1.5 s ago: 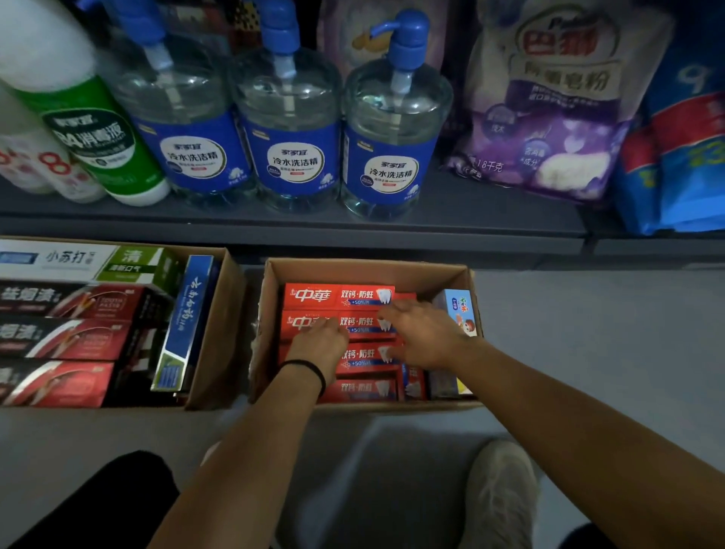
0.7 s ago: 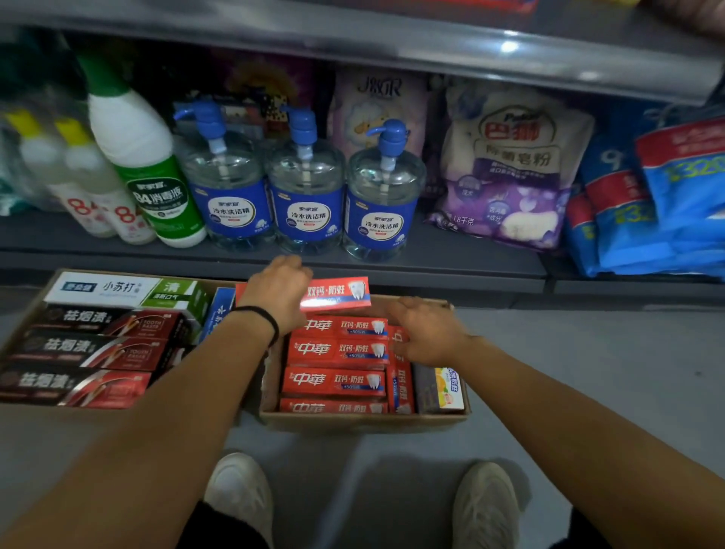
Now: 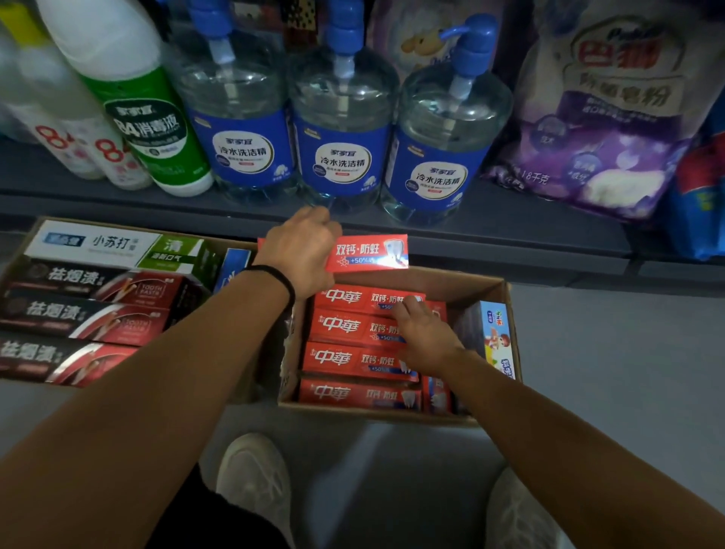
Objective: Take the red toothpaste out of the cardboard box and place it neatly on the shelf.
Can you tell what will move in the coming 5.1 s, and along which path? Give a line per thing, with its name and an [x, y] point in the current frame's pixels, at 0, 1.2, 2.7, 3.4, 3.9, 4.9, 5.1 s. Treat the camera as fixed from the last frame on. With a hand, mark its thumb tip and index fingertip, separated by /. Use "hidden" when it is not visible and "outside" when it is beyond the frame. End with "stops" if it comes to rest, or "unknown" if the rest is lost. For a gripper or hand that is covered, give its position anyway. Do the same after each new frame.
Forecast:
red toothpaste box: [335, 252] outside hidden hidden hidden outside outside
red toothpaste box: [360, 361] [568, 254] outside outside stops
left hand: [339, 274]/[337, 234] [418, 105]/outside unknown
right hand: [394, 350]/[387, 303] [626, 291]/[642, 208] outside unknown

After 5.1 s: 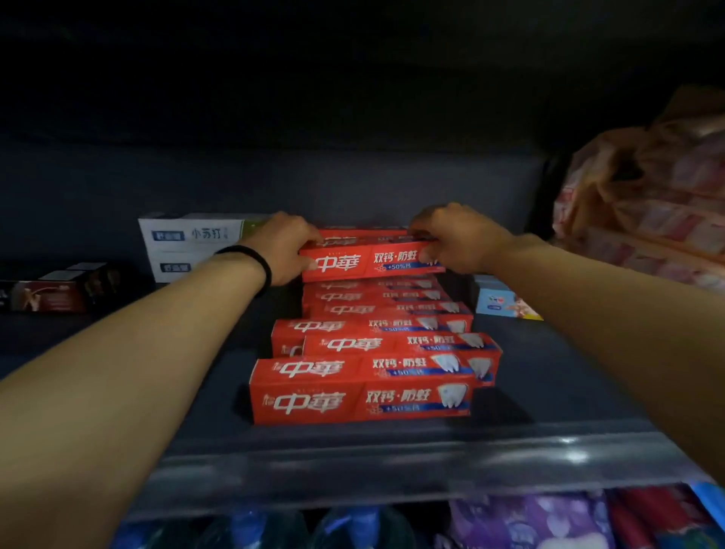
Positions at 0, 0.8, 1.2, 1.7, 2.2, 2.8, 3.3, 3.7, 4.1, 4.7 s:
red toothpaste box: [372, 259] [366, 247] [365, 245] [371, 248] stops
left hand: [316, 260]/[324, 244] [326, 244]/[326, 233] [324, 242]/[326, 229] [333, 251]/[331, 233] [344, 416]/[338, 315] outside outside outside outside outside
right hand: [416, 258]/[409, 236] [407, 247]/[400, 233] [405, 243]/[399, 232] [397, 255]/[394, 229] [419, 380]/[397, 287] outside outside outside outside outside

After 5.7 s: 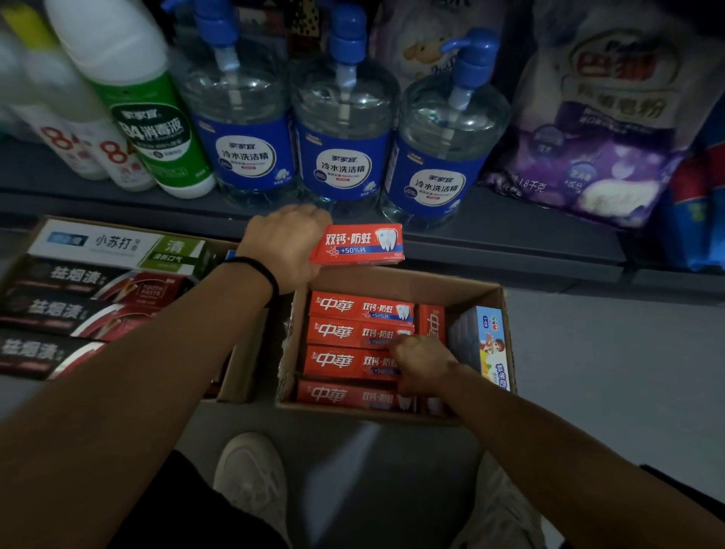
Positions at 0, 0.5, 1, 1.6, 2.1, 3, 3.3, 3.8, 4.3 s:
red toothpaste box: [331, 243] [361, 161] hidden hidden outside outside outside outside outside
red toothpaste box: [356, 363] [418, 323] hidden hidden outside outside hidden hidden hidden
left hand: [325, 266]/[328, 220] [344, 194]/[351, 126] unknown
right hand: [394, 382]/[388, 347] [458, 340]/[471, 294] outside unknown

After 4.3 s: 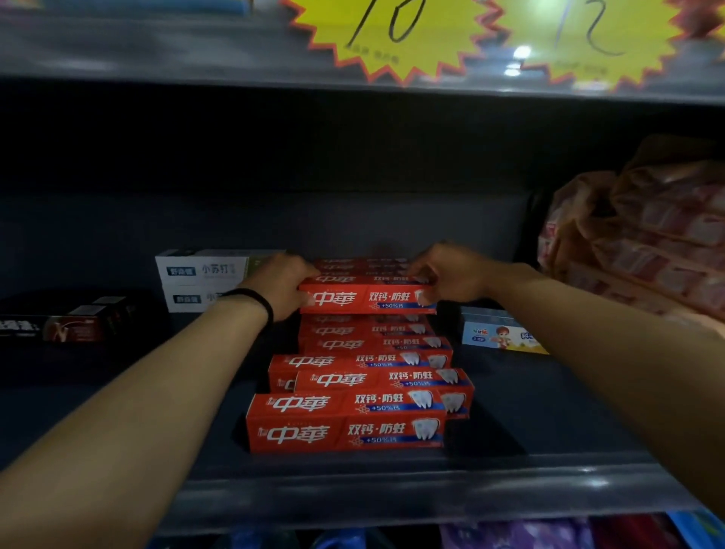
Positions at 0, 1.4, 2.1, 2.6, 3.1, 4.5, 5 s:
left hand: [315, 297]/[323, 282] [335, 323]/[337, 290] outside outside outside outside outside
right hand: [418, 300]/[405, 281] [400, 317]/[390, 278] outside outside outside outside outside

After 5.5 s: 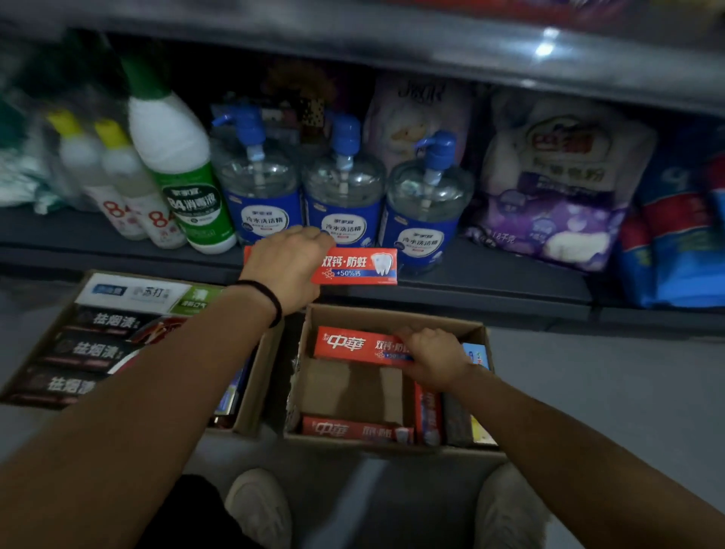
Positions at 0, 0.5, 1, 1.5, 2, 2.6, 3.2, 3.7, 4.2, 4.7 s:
red toothpaste box: [322, 265] [376, 179] hidden outside outside outside outside outside outside outside
red toothpaste box: [369, 348] [467, 293] outside outside outside outside outside outside hidden hidden
left hand: [320, 284]/[328, 246] [376, 217]/[388, 143] unknown
right hand: [394, 359]/[394, 329] [526, 313]/[524, 263] outside outside outside outside outside outside outside outside

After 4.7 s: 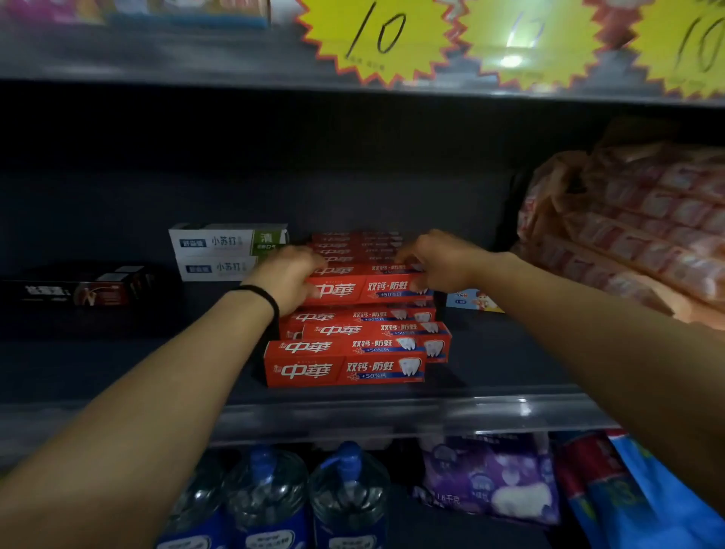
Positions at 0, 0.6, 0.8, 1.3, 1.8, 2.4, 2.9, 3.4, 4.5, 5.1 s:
left hand: [321, 290]/[328, 260] [320, 280]/[326, 271] [320, 279]/[326, 271] [327, 304]/[332, 276] outside/[335, 522] outside outside outside outside outside
right hand: [408, 287]/[393, 265] [401, 279]/[396, 271] [398, 280]/[394, 271] [392, 297]/[386, 277] outside/[378, 486] outside outside outside outside outside

